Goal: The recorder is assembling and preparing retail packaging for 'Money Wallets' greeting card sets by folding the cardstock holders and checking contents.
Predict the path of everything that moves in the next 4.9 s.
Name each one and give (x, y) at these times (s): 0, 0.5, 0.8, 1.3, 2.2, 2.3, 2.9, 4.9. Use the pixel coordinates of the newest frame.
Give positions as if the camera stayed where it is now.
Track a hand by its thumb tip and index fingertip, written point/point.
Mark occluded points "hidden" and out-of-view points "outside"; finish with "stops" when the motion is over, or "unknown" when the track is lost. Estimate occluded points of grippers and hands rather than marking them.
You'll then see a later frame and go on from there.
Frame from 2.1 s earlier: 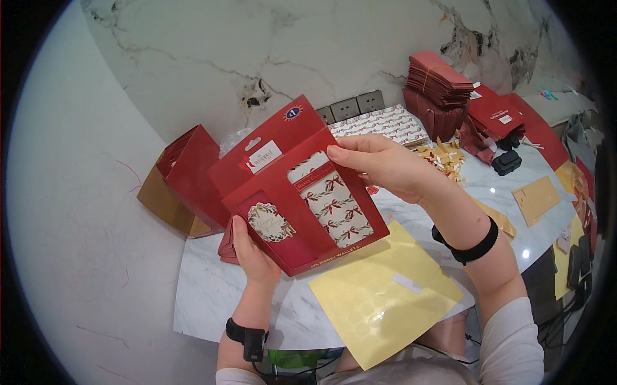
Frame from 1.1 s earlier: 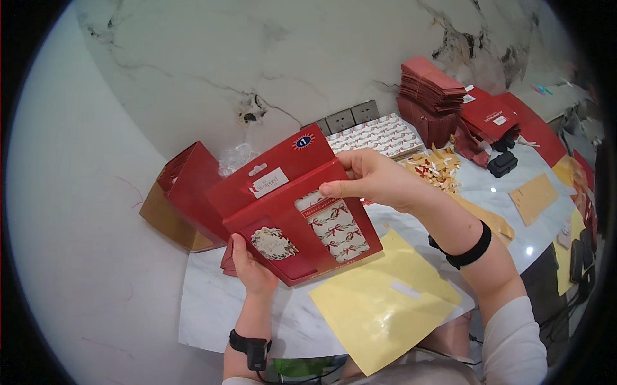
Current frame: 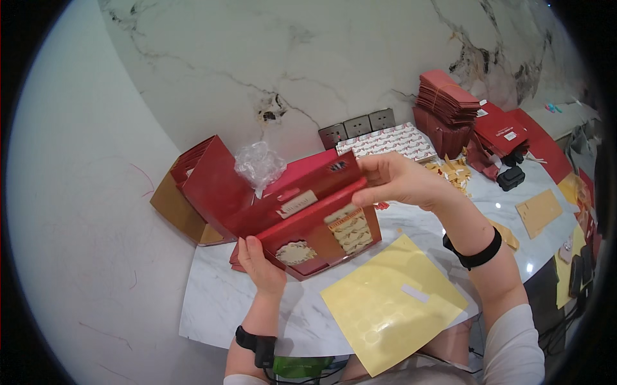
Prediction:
filled red money wallet pack: (308, 225) (222, 214) (208, 302) (215, 314) (213, 314) (213, 315) (213, 309) (209, 302)
small white paper strip: (415, 293) (415, 293) (415, 293) (415, 293) (415, 293) (415, 293) (414, 280) hidden
left hand: (248, 237)/(251, 218) (171, 224)/(187, 204) (169, 268)/(188, 269) (188, 281)/(190, 282) (221, 294)/(214, 279) (219, 297)/(212, 282) (200, 303)/(199, 287) (351, 253)/(360, 239)
right hand: (352, 191)/(340, 185) (403, 206)/(393, 180) (415, 221)/(400, 185) (421, 233)/(405, 202) (404, 263)/(405, 252) (404, 270)/(407, 258) (428, 289)/(428, 273) (381, 207)/(380, 207)

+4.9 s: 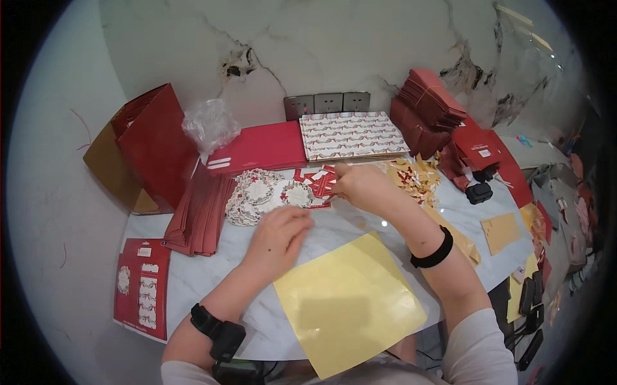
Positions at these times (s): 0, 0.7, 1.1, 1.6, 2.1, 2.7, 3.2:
left hand: (305, 242)/(316, 228) (274, 219)/(277, 202) (287, 225)/(291, 209) (271, 219)/(276, 206) (288, 223)/(298, 206) (291, 226)/(301, 206) (260, 217)/(258, 190)
right hand: (343, 195)/(341, 194) (371, 221)/(364, 219) (380, 221)/(375, 220) (392, 205)/(383, 200) (364, 197)/(353, 178) (356, 196)/(340, 176) (369, 215)/(364, 193)

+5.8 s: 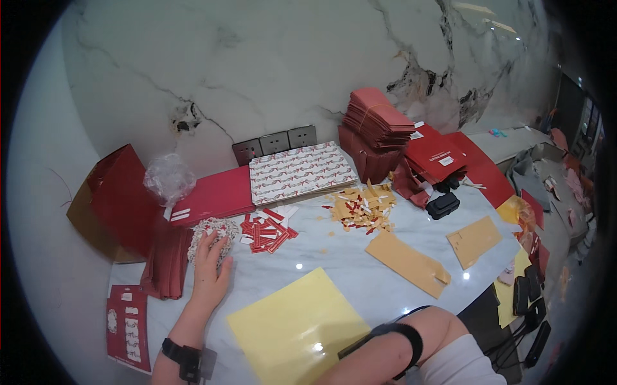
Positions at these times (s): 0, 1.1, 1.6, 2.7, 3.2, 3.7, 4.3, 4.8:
empty red cardstock sleeve: (436, 154) (434, 152) (435, 153) (314, 112) (268, 199) (265, 212) (278, 210) (276, 198)
left hand: (229, 261)/(224, 239) (235, 262)/(234, 241) (253, 278)/(251, 256) (252, 271)/(212, 225) (219, 258)/(171, 229) (209, 262)/(154, 243) (238, 290)/(237, 290) (217, 259)/(222, 259)

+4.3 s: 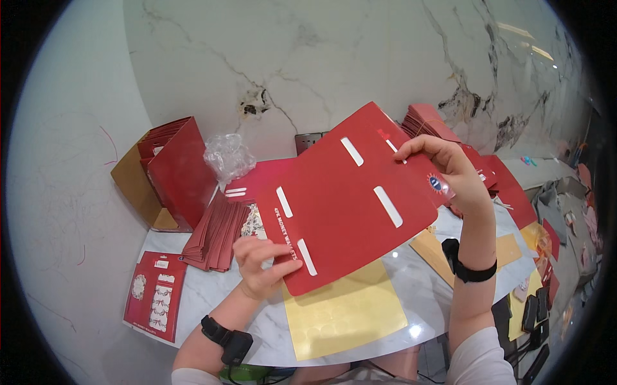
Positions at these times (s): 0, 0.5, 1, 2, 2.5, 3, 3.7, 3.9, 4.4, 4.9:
empty red cardstock sleeve: (344, 199) (341, 189) (326, 190) (331, 209) (328, 211) (331, 212) (330, 215) (328, 214) (307, 201) (318, 214)
left hand: (297, 267)/(300, 266) (277, 237)/(285, 237) (265, 220)/(263, 210) (281, 236)/(287, 216) (269, 230)/(281, 215) (269, 229)/(281, 216) (267, 228)/(281, 217) (265, 227)/(279, 215) (263, 240)/(275, 218) (272, 252)/(305, 218)
right hand: (412, 168)/(403, 154) (414, 159)/(395, 148) (393, 177)/(381, 156) (392, 179)/(388, 168) (392, 186)/(386, 183) (392, 184)/(383, 186) (423, 185)/(414, 183) (418, 170)/(415, 167) (366, 182)/(371, 152) (372, 175)/(366, 178)

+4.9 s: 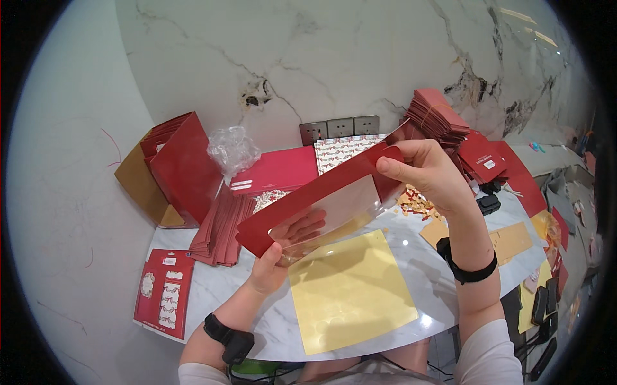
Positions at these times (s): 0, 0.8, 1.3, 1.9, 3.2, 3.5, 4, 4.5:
empty red cardstock sleeve: (323, 204) (352, 175) (357, 228) (355, 230) (347, 249) (355, 253) (360, 237) (371, 225)
left hand: (276, 245)/(310, 208) (232, 202)/(220, 183) (329, 194)/(332, 155) (339, 210)/(343, 174) (314, 203)/(318, 169) (332, 220)/(338, 185) (315, 220)/(326, 178) (300, 189)/(301, 148)
right hand: (378, 163)/(372, 166) (391, 139)/(377, 152) (359, 185)/(349, 195) (363, 216)/(342, 206) (370, 198)/(375, 169) (373, 208)/(375, 191) (387, 185)/(386, 170) (403, 179)/(397, 162)

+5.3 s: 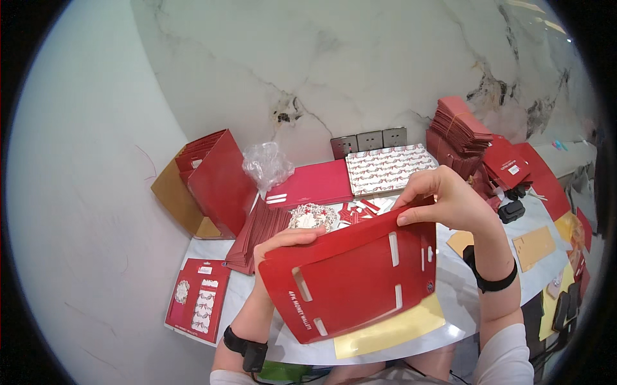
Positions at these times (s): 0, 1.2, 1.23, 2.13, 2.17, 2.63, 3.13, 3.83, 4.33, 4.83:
empty red cardstock sleeve: (349, 274) (376, 304) (376, 304) (378, 290) (378, 290) (361, 282) (358, 286) (353, 280) (349, 266) (319, 227)
left hand: (307, 261)/(311, 229) (340, 284)/(343, 253) (340, 286)/(345, 254) (340, 265)/(337, 241) (339, 265)/(338, 242) (316, 242)/(317, 230) (303, 229)/(303, 225) (289, 227)/(291, 223) (282, 219)/(287, 216) (269, 214)/(286, 210)
right hand: (401, 222)/(400, 211) (358, 283)/(358, 259) (359, 282)/(359, 259) (358, 261)/(364, 243) (359, 261)/(364, 243) (378, 245)/(376, 228) (381, 238)/(378, 226) (394, 231)/(390, 220) (392, 201)/(386, 194) (394, 204)/(399, 164)

